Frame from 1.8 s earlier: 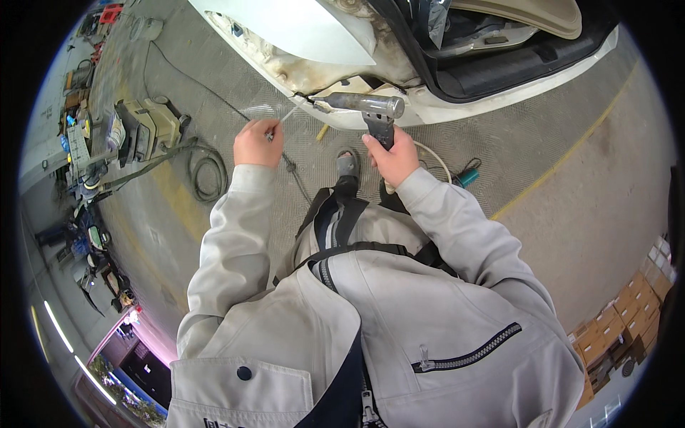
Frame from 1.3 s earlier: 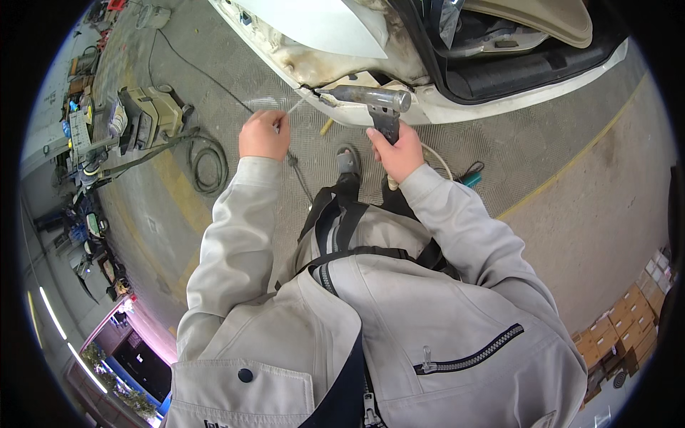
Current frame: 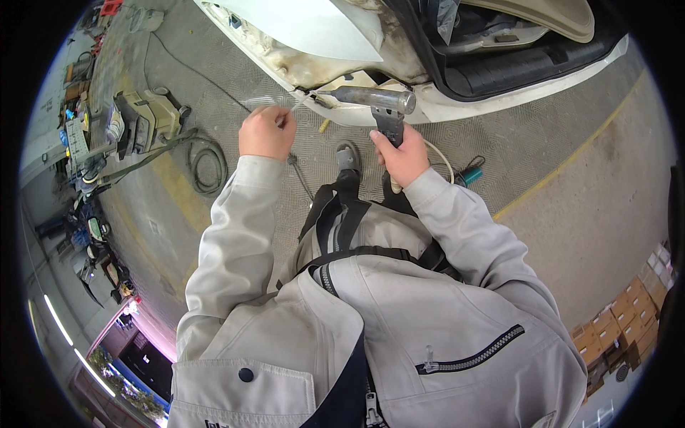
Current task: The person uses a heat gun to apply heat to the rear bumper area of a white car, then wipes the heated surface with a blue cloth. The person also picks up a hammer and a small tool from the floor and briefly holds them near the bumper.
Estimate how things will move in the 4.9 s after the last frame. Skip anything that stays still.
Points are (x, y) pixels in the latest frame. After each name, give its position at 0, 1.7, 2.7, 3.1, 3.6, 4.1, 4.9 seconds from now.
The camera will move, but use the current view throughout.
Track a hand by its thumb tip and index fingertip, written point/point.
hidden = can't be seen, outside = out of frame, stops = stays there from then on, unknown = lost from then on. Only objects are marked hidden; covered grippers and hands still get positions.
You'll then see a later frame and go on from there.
white plastic welding rod: (292, 109) (290, 113) (290, 112) (289, 112) (288, 109) (287, 111) (220, 171)

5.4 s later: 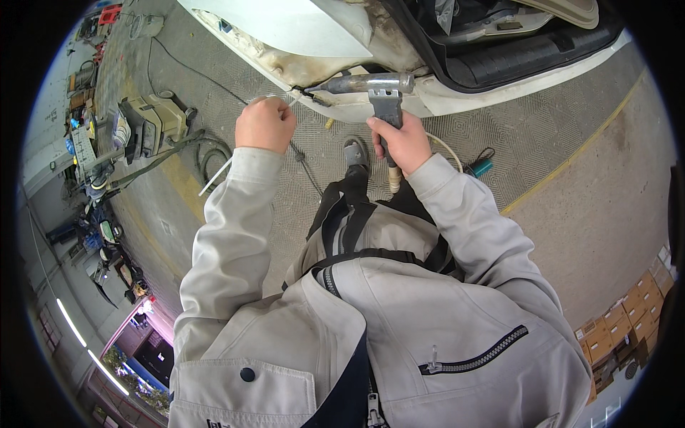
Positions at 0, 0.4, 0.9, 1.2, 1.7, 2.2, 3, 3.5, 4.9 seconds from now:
white plastic welding rod: (221, 172) (218, 171) (215, 166) (208, 160) (206, 157) (203, 154) (206, 149) (206, 148) (202, 134)
left hand: (286, 112)/(283, 111) (286, 109)/(283, 108) (287, 108)/(284, 108) (286, 105)/(283, 104) (290, 102)/(285, 99) (290, 99)/(286, 99) (292, 99)/(289, 98) (295, 98)/(291, 96) (294, 95)/(292, 93)

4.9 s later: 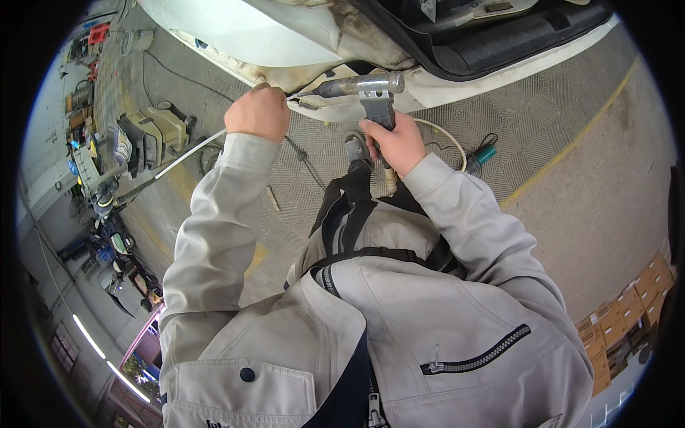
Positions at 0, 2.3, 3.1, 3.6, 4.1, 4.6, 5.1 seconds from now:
metal heat gun with black grip: (370, 89) (360, 124) (362, 125) stops
white plastic welding rod: (194, 150) (284, 103) (289, 105) stops
left hand: (280, 102)/(278, 99) (275, 114)/(273, 112) (283, 116)/(282, 116) stops
right hand: (361, 123)/(367, 131) (343, 145)/(342, 152) stops

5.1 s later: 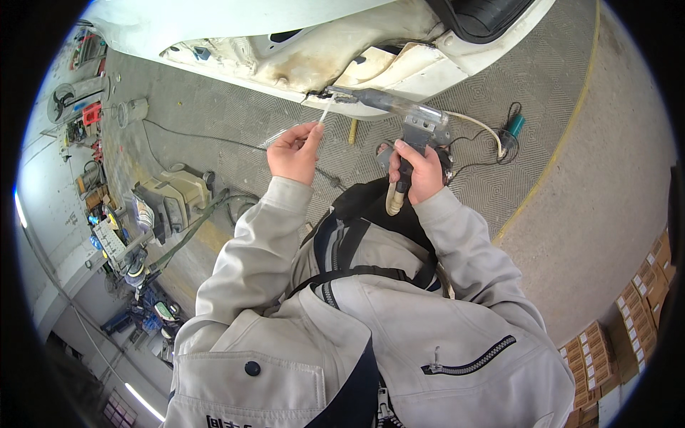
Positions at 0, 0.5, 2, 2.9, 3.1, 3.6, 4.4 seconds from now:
metal heat gun with black grip: (413, 116) (420, 119) (424, 114) (409, 123) (393, 115) (386, 108) (385, 90)
white plastic welding rod: (324, 112) (264, 157) (273, 244) (273, 246) (275, 245) stops
left hand: (321, 127)/(319, 126) (262, 173)/(259, 169) (271, 255)/(269, 253) (271, 258)/(268, 255) (273, 256)/(270, 253) (275, 258)/(272, 256) (276, 258)/(273, 258)
right hand: (398, 143)/(397, 150) (404, 143)/(403, 150) (412, 137)/(408, 144) (398, 153)/(390, 157) (389, 145)/(387, 157) (382, 136)/(383, 147) (387, 113)/(388, 127)

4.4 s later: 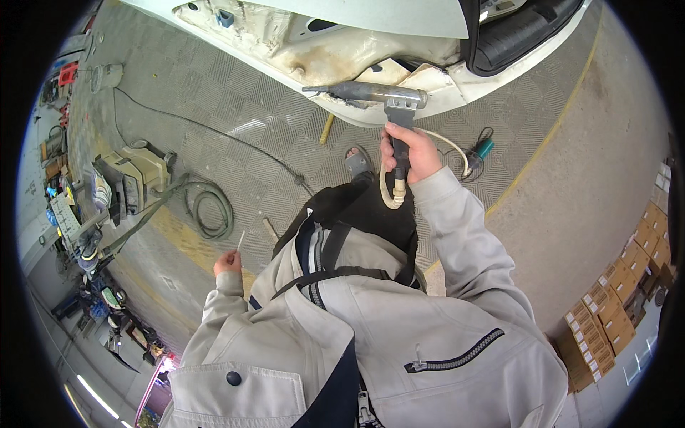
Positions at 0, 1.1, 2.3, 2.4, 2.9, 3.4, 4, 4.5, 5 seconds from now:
metal heat gun with black grip: (392, 102) (582, 338) (469, 365) (475, 362) (500, 358) (498, 362) (495, 389) (493, 382) (496, 335)
white plastic welding rod: (241, 241) (269, 180) (316, 170) (308, 172) (261, 190) hidden hidden hidden hidden
left hand: (238, 253)/(235, 252) (265, 190)/(263, 193) (308, 183)/(304, 181) (301, 186)/(297, 184) (264, 204)/(257, 203) (299, 263)/(291, 259) (307, 247)/(304, 247) (316, 232)/(310, 232) (406, 195)/(398, 194)
right hand: (390, 124)/(386, 137) (564, 350)/(560, 346) (468, 354)/(466, 352) (471, 349)/(469, 348) (499, 343)/(496, 342) (502, 357)/(494, 362) (500, 376)/(492, 369) (497, 371)/(493, 371) (491, 333)/(490, 332)

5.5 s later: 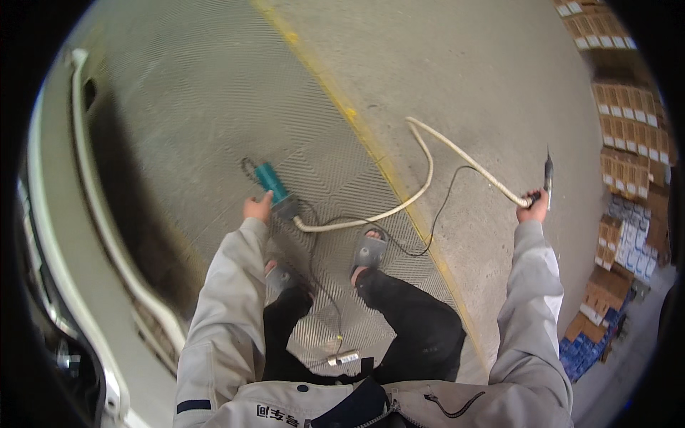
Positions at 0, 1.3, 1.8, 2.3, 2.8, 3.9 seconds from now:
teal air blower unit: (273, 186) (255, 206) (276, 201) (284, 197) (283, 199) (303, 190)
left hand: (270, 191)/(255, 199) (277, 209)/(248, 190) (297, 210)/(267, 194) (302, 207)/(273, 191) (300, 213)/(275, 194) (318, 201)/(294, 192)
right hand: (542, 188)/(538, 191) (427, 112)/(424, 114) (280, 192)/(286, 181) (291, 181)/(300, 175) (296, 185)/(294, 182) (303, 175)/(310, 172)

